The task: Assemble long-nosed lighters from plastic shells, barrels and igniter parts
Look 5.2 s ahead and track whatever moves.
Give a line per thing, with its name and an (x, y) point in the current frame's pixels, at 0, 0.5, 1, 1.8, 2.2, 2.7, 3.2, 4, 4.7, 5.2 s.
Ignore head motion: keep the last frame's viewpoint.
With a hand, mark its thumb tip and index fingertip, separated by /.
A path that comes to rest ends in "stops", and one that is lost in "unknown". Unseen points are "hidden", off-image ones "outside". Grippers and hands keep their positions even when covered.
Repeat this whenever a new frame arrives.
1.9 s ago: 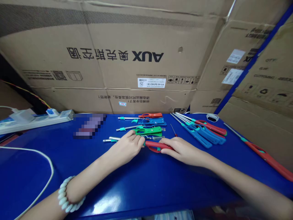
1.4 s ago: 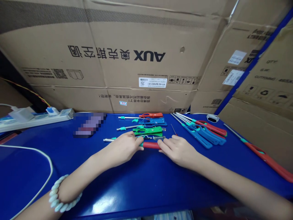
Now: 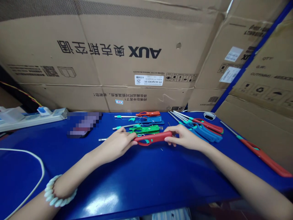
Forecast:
red long-nosed lighter: (146, 139) (146, 148) (144, 153) (144, 154) stops
small screwdriver with dark red handle: (171, 130) (171, 130) (171, 130) (171, 130) (171, 130) (171, 130) (171, 130) (177, 123) (164, 135) (165, 134)
left hand: (138, 141)/(132, 144) (149, 152)/(155, 146) (142, 156)/(150, 153) (142, 158)/(149, 153) (142, 158)/(150, 155) stops
right hand: (164, 139)/(165, 141) (157, 150)/(157, 147) (163, 143)/(161, 146) (159, 146)/(159, 149) (155, 148)/(155, 152) (156, 151)/(156, 153) (159, 151)/(155, 155) (176, 125)/(174, 122) (168, 130)/(166, 131) (167, 134)/(164, 134)

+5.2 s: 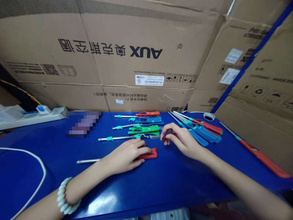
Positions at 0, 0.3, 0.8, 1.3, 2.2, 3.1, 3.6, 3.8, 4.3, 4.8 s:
small screwdriver with dark red handle: (166, 134) (161, 145) (155, 139) (157, 135) (157, 135) (156, 135) (156, 137) stops
right hand: (167, 134)/(164, 134) (163, 149)/(157, 148) (155, 144)/(150, 140) (159, 137)/(151, 130) (156, 138)/(153, 134) (154, 139)/(148, 133) (158, 137)/(147, 132) (156, 138)/(152, 135) (157, 138)/(147, 135) (157, 140)/(148, 136)

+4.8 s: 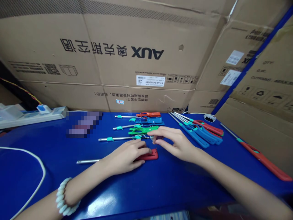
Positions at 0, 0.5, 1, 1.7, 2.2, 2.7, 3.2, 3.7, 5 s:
red long-nosed lighter: (145, 157) (145, 157) (145, 157) (145, 157) (145, 157) (145, 157) (145, 157) (140, 157) (150, 145)
small screwdriver with dark red handle: (158, 139) (158, 141) (158, 139) (158, 140) (158, 139) (159, 140) (159, 138) (179, 138) (183, 136)
left hand: (142, 160)/(150, 156) (142, 160)/(151, 155) (142, 160)/(150, 156) (142, 160)/(149, 157) (141, 160)/(148, 157) (143, 160)/(151, 156) (143, 160)/(149, 156) (138, 166)/(151, 153) (141, 142)/(146, 133)
right hand: (158, 141)/(148, 137) (156, 142)/(154, 143) (158, 142)/(148, 138) (156, 142)/(153, 141) (159, 140)/(147, 134) (153, 147)/(157, 142) (153, 144)/(157, 140) (155, 147)/(153, 145) (158, 151)/(156, 142)

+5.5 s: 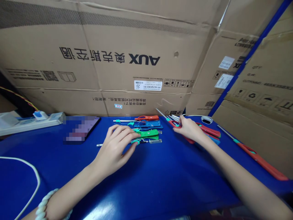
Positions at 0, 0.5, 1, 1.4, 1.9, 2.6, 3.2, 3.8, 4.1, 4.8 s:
red long-nosed lighter: (178, 128) (180, 140) (182, 138) (183, 139) hidden hidden (183, 136) stops
small screwdriver with dark red handle: (193, 136) (203, 132) (205, 131) (188, 127) (165, 122) hidden hidden hidden hidden hidden
green lighter shell half: (146, 133) (146, 133) (146, 133) (146, 133) (146, 133) (146, 133) (146, 133) (147, 129) (147, 130) (144, 140)
green lighter shell half: (150, 137) (150, 137) (150, 137) (150, 137) (150, 137) (150, 137) (150, 137) (150, 137) (147, 139) (148, 149)
metal barrel with teal igniter parts: (101, 145) (101, 145) (101, 145) (101, 145) (101, 145) (101, 145) (101, 145) (118, 144) (117, 145) (115, 147)
clear plastic fuel tank: (156, 141) (156, 141) (156, 141) (156, 141) (156, 141) (156, 141) (156, 141) (156, 141) (156, 144) (157, 155)
left hand: (135, 142)/(140, 138) (136, 142)/(139, 140) (135, 141)/(137, 139) (134, 142)/(136, 140) (134, 142)/(135, 141) (131, 141)/(132, 140) (131, 142)/(136, 141) (136, 150)/(145, 140) (136, 152)/(145, 145) (137, 156)/(147, 153)
right hand: (175, 128)/(178, 124) (174, 137)/(180, 135) (176, 137)/(183, 134) (175, 134)/(181, 131) (163, 130)/(162, 130) (166, 136)/(165, 136) (156, 134)/(157, 136) (160, 131)/(161, 134) (160, 132)/(161, 135) (157, 141)/(158, 143)

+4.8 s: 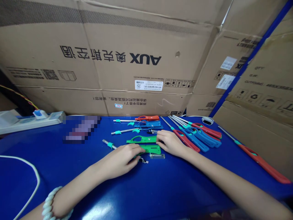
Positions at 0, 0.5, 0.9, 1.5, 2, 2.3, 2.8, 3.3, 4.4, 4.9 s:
green lighter shell half: (144, 140) (144, 140) (145, 140) (144, 140) (150, 139) stops
metal barrel with teal igniter parts: (115, 148) (126, 156) stops
left hand: (137, 157)/(147, 154) (139, 154)/(146, 154) (131, 147)/(131, 152) (133, 145)/(132, 150) (146, 136)/(148, 139) (146, 135)/(148, 138) (148, 136)/(149, 139) (150, 137)/(150, 140) (150, 131)/(150, 134) (145, 135)/(143, 135)
right hand: (157, 142)/(158, 144) (157, 142)/(157, 143) (157, 155)/(161, 154) (157, 142)/(157, 144) (156, 140)/(153, 140) (154, 143)/(149, 142) (156, 139)/(154, 140) (155, 139)/(156, 141) (166, 143)/(165, 146) (159, 162)/(161, 157)

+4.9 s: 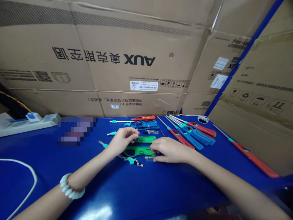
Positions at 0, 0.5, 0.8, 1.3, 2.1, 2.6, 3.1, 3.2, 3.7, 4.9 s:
clear plastic fuel tank: (151, 158) (151, 158) (151, 158) (151, 156) (153, 150) (149, 147) (148, 145) (148, 145) (146, 145) (143, 148)
left hand: (141, 136)/(139, 136) (140, 139)/(139, 140) (140, 142)/(140, 141) (142, 142)/(138, 145) (143, 143)/(138, 148) (144, 146)/(139, 156) (142, 144)/(140, 152) (142, 144)/(140, 152) (143, 146)/(139, 154) (143, 147)/(138, 155)
right hand: (154, 161)/(157, 157) (152, 164)/(154, 158) (152, 163)/(154, 159) (155, 159)/(154, 160) (154, 154)/(156, 153) (149, 151)/(149, 147) (149, 148)/(144, 144) stops

